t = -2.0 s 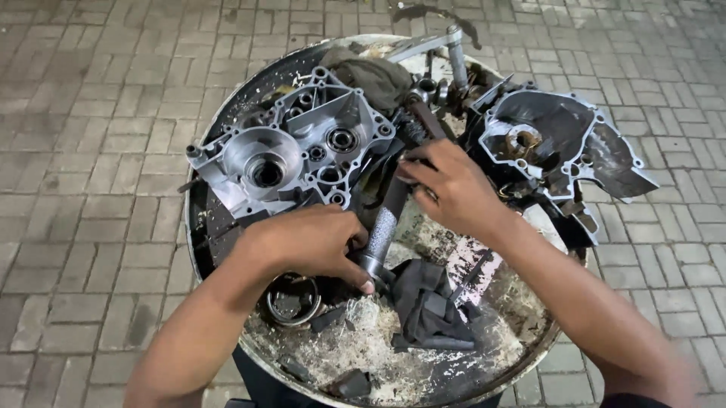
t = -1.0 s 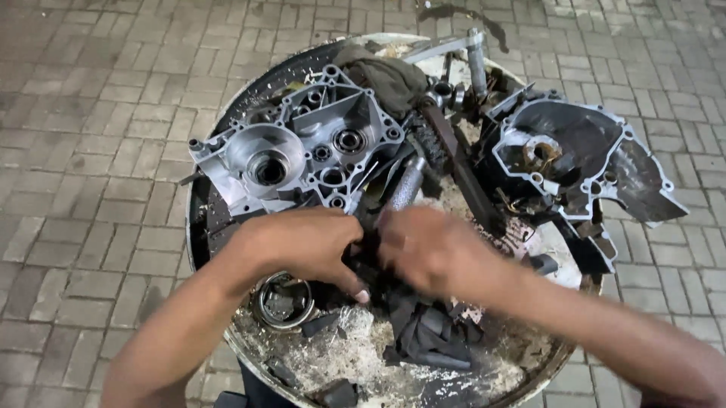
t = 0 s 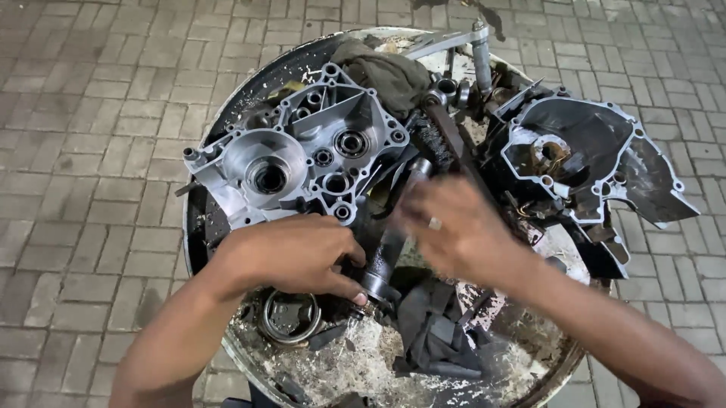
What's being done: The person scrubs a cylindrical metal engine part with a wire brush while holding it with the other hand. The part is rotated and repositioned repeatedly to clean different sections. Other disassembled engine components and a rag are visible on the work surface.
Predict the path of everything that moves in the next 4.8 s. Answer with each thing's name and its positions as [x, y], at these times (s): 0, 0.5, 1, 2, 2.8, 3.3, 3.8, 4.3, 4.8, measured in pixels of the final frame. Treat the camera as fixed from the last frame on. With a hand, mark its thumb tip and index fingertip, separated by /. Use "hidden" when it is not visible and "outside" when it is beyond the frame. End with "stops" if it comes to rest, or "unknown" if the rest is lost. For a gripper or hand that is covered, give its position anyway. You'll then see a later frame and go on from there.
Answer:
cylindrical metal shaft: [396, 232] [397, 231] [402, 217] [398, 227] stops
folded reddish-brown sandpaper: [411, 215] [410, 217] [394, 262] [397, 231] [400, 225] [425, 184] [393, 288] [401, 215] [393, 270]
left hand: [360, 302]/[362, 267] [361, 303]/[361, 280] [360, 303]/[341, 291] [360, 303]/[356, 288] [360, 299]/[359, 285] [361, 301]/[363, 262] [360, 300]/[364, 269] [359, 298]/[354, 270] [359, 302]/[353, 285]
right hand: [404, 222]/[396, 220] [400, 230]/[395, 224] [404, 288]/[386, 274] [428, 238]/[390, 265] [439, 248]/[390, 260] [439, 213]/[402, 204] [420, 281]/[381, 272] [437, 244]/[393, 240] [435, 264]/[386, 272]

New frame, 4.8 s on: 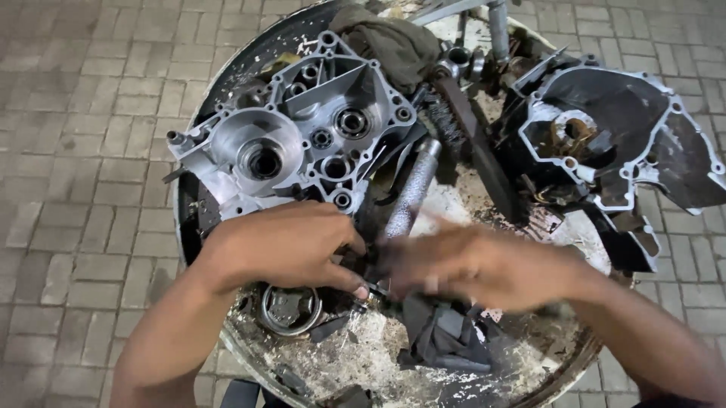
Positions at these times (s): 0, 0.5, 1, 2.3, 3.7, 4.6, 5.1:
folded reddish-brown sandpaper: [397, 266] [417, 186] [409, 206] [412, 191] [426, 168] [413, 188] [418, 188]
left hand: [360, 298]/[354, 278] [356, 292]/[364, 263] [361, 294]/[366, 253] [359, 294]/[363, 260] [358, 294]/[360, 260] [359, 296]/[361, 271] [356, 292]/[364, 259]
right hand: [444, 259]/[388, 269] [446, 229]/[397, 235] [455, 219]/[407, 233] [450, 212]/[402, 214] [442, 210]/[405, 207] [435, 227]/[395, 228] [447, 222]/[399, 218]

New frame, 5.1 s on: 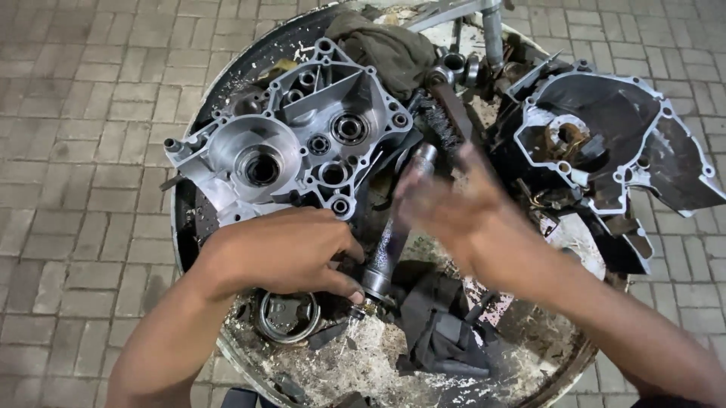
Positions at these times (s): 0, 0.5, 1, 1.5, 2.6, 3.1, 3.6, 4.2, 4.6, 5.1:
folded reddish-brown sandpaper: [415, 195] [391, 272] [426, 176] [403, 222] [422, 188] [391, 294] [404, 214] [386, 290] [390, 259] [416, 187]
left hand: [356, 298]/[362, 265] [355, 303]/[350, 286] [357, 301]/[361, 258] [355, 299]/[356, 268] [355, 303]/[362, 266] [354, 302]/[364, 275] [357, 303]/[354, 275] [357, 301]/[365, 272] [354, 302]/[365, 279] [356, 303]/[357, 278]
right hand: [445, 228]/[397, 224] [417, 296]/[380, 283] [458, 199]/[405, 198] [469, 288]/[418, 219] [456, 227]/[406, 224] [429, 283]/[378, 290] [430, 245]/[400, 250] [417, 272]/[378, 296] [410, 275]/[385, 277] [414, 322]/[386, 200]

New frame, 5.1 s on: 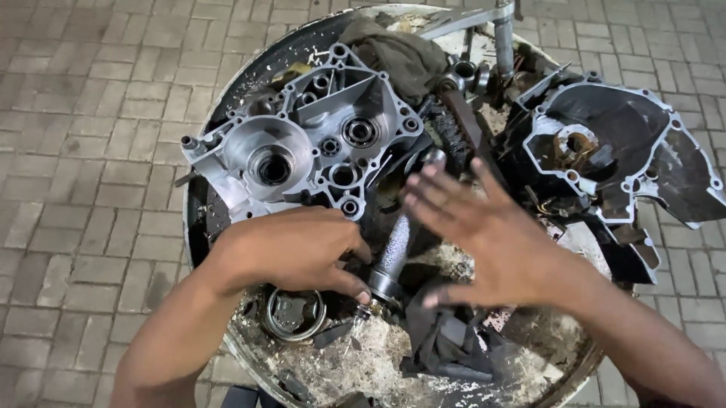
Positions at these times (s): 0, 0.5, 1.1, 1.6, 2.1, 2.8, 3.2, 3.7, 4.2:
folded reddish-brown sandpaper: [425, 190] [412, 224] [426, 198] [404, 236] [415, 209] [400, 240] [411, 221] [420, 210] [408, 241]
right hand: [419, 325]/[397, 202] [434, 367]/[392, 232] [432, 335]/[398, 214] [420, 356]/[389, 233] [428, 319]/[395, 228] [436, 369]/[382, 249] [436, 354]/[390, 242] [442, 348]/[393, 229] [440, 371]/[387, 256]

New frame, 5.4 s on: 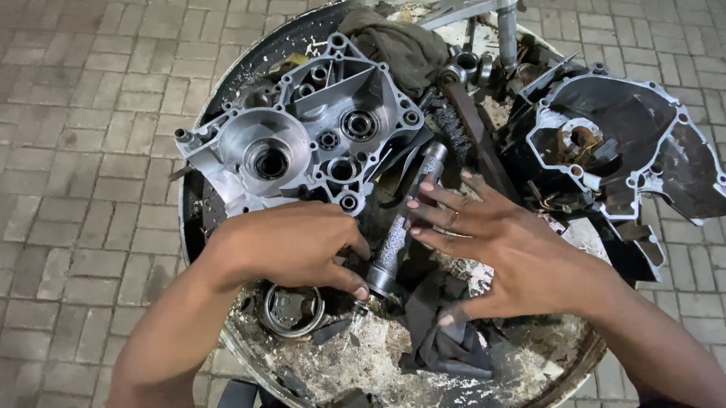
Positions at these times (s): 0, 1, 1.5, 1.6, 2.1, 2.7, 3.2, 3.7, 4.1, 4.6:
folded reddish-brown sandpaper: [425, 206] [420, 212] [436, 182] [407, 227] [431, 175] [400, 235] [443, 164] [401, 223] [399, 228] [421, 185]
left hand: [361, 297]/[366, 261] [363, 298]/[364, 268] [362, 298]/[365, 262] [361, 297]/[356, 277] [360, 297]/[365, 257] [359, 296]/[356, 271] [360, 295]/[367, 274] [360, 298]/[362, 271] [358, 297]/[359, 276] [361, 297]/[365, 264]
right hand: [438, 333]/[406, 233] [438, 339]/[395, 238] [436, 330]/[407, 202] [441, 372]/[389, 243] [434, 351]/[404, 194] [451, 393]/[382, 242] [419, 304]/[416, 174] [415, 371]/[387, 225] [430, 374]/[395, 232] [435, 242]/[406, 193]

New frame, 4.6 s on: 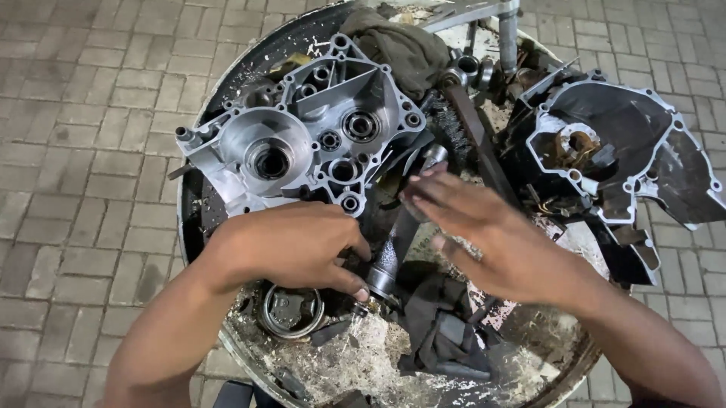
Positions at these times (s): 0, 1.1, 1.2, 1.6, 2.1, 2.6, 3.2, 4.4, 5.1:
folded reddish-brown sandpaper: [423, 188] [487, 195] [486, 194] [453, 172] [484, 188] [461, 154] [437, 200] [456, 160] [458, 161]
left hand: [362, 299]/[366, 266] [365, 283]/[355, 262] [364, 283]/[355, 262] [365, 285]/[356, 263] [362, 297]/[367, 253] stops
right hand: [436, 244]/[408, 195] [492, 183]/[458, 179] [493, 198]/[458, 179] [453, 215]/[449, 167] [458, 198]/[465, 192] [453, 178]/[438, 157] [434, 240]/[409, 201] [447, 230]/[430, 191] [460, 208]/[424, 176]

